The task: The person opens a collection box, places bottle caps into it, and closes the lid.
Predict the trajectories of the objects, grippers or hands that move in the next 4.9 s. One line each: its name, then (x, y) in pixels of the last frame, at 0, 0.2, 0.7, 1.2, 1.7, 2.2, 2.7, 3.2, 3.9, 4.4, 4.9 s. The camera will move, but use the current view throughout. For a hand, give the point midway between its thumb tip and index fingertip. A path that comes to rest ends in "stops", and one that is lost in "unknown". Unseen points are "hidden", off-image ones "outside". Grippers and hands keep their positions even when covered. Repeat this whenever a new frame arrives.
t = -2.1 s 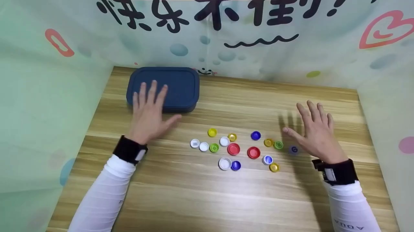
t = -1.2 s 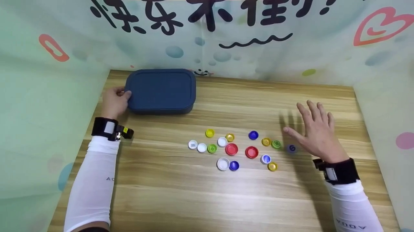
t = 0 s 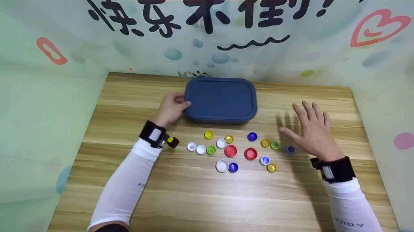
dark blue plastic box: (220, 105) (229, 106) (238, 107) (237, 106) (237, 105) (235, 102) stops
dark blue box lid: (221, 99) (229, 100) (238, 100) (237, 99) (237, 99) (241, 91) (284, 88) (317, 104) (308, 111) stops
left hand: (187, 94) (195, 96) (205, 96) (203, 95) (202, 96) (204, 90) (209, 87) (185, 102) (181, 116) unknown
right hand: (287, 112) (283, 112) (272, 102) (270, 101) (270, 98) (275, 93) (321, 94) (350, 108) (337, 113) (340, 112) (280, 116)

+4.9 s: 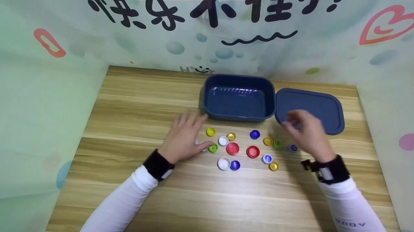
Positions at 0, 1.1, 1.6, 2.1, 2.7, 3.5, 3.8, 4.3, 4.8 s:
red bottle cap: (232, 149) (233, 149) (236, 131) (236, 103) (231, 98) stops
gold bottle cap: (231, 137) (231, 137) (231, 137) (231, 137) (231, 137) (231, 137) (232, 135) (238, 125) (247, 108)
left hand: (209, 125) (228, 142) (232, 126) (230, 98) (231, 105) (227, 132) (227, 132) (236, 121) (242, 104)
right hand: (284, 115) (235, 146) (237, 127) (237, 100) (239, 106) (233, 132) (233, 132) (239, 122) (247, 105)

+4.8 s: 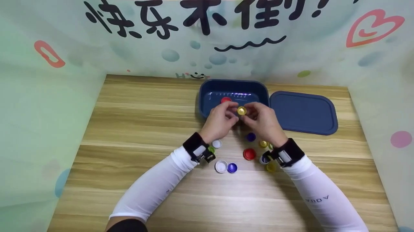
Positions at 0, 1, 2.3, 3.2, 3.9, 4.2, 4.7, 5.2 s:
gold bottle cap: (241, 111) (230, 95) stops
small white bottle cap: (217, 144) (217, 144) (221, 127) (208, 97) stops
yellow bottle cap: (206, 135) (206, 135) (206, 135) (206, 135) (206, 135) (206, 134) (208, 133) (223, 119)
left hand: (237, 107) (215, 125) (216, 122) (208, 100) (200, 126) (201, 130) (203, 129) (218, 114)
right hand: (242, 108) (221, 131) (221, 124) (218, 106) (208, 132) (206, 133) (208, 130) (223, 116)

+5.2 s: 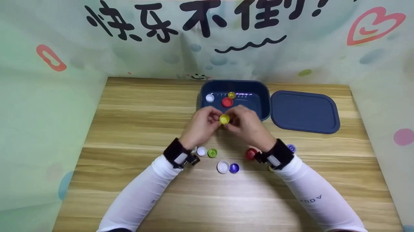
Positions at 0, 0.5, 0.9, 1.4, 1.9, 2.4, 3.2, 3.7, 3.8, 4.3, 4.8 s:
yellow bottle cap: (224, 119) (241, 105) stops
dark blue bottle cap: (252, 137) (252, 137) (252, 137) (252, 137) (252, 137) (252, 131) (255, 106) (249, 109) stops
left hand: (220, 114) (235, 99) (239, 98) (244, 124) (244, 133) (248, 127) (250, 100) (249, 102) (250, 108) (248, 140) (247, 149)
right hand: (224, 116) (240, 102) (247, 99) (252, 124) (250, 131) (250, 129) (256, 103) (256, 107) (256, 111) (253, 144) (253, 151)

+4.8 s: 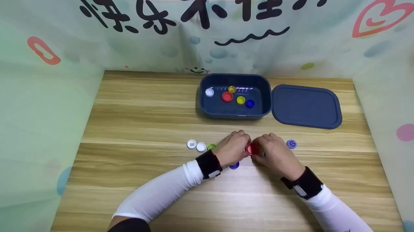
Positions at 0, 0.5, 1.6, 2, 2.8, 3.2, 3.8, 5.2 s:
red bottle cap: (251, 149) (250, 137) (218, 101) stops
dark blue bottle cap: (234, 165) (234, 165) (234, 165) (234, 165) (234, 165) (235, 163) (237, 138) (225, 112)
left hand: (247, 144) (246, 131) (214, 90) (215, 98) (229, 158) (231, 157) (234, 135) (223, 109)
right hand: (253, 147) (250, 134) (224, 95) (230, 102) (235, 158) (235, 158) (238, 135) (236, 112)

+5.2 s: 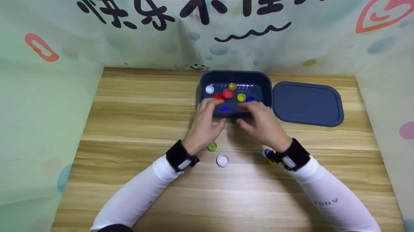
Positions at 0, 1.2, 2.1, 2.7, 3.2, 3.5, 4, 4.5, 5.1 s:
large white bottle cap: (223, 160) (226, 158) (241, 114) (248, 83) (246, 88) stops
green bottle cap: (212, 146) (212, 146) (212, 146) (212, 146) (212, 146) (212, 146) (212, 146) (214, 145) (219, 133)
left hand: (223, 107) (223, 155) (234, 111) (241, 81) (236, 90) (231, 108) (210, 136) (209, 142) (215, 130)
right hand: (236, 110) (225, 155) (241, 111) (252, 83) (246, 93) (231, 112) (217, 136) (215, 142) (219, 131)

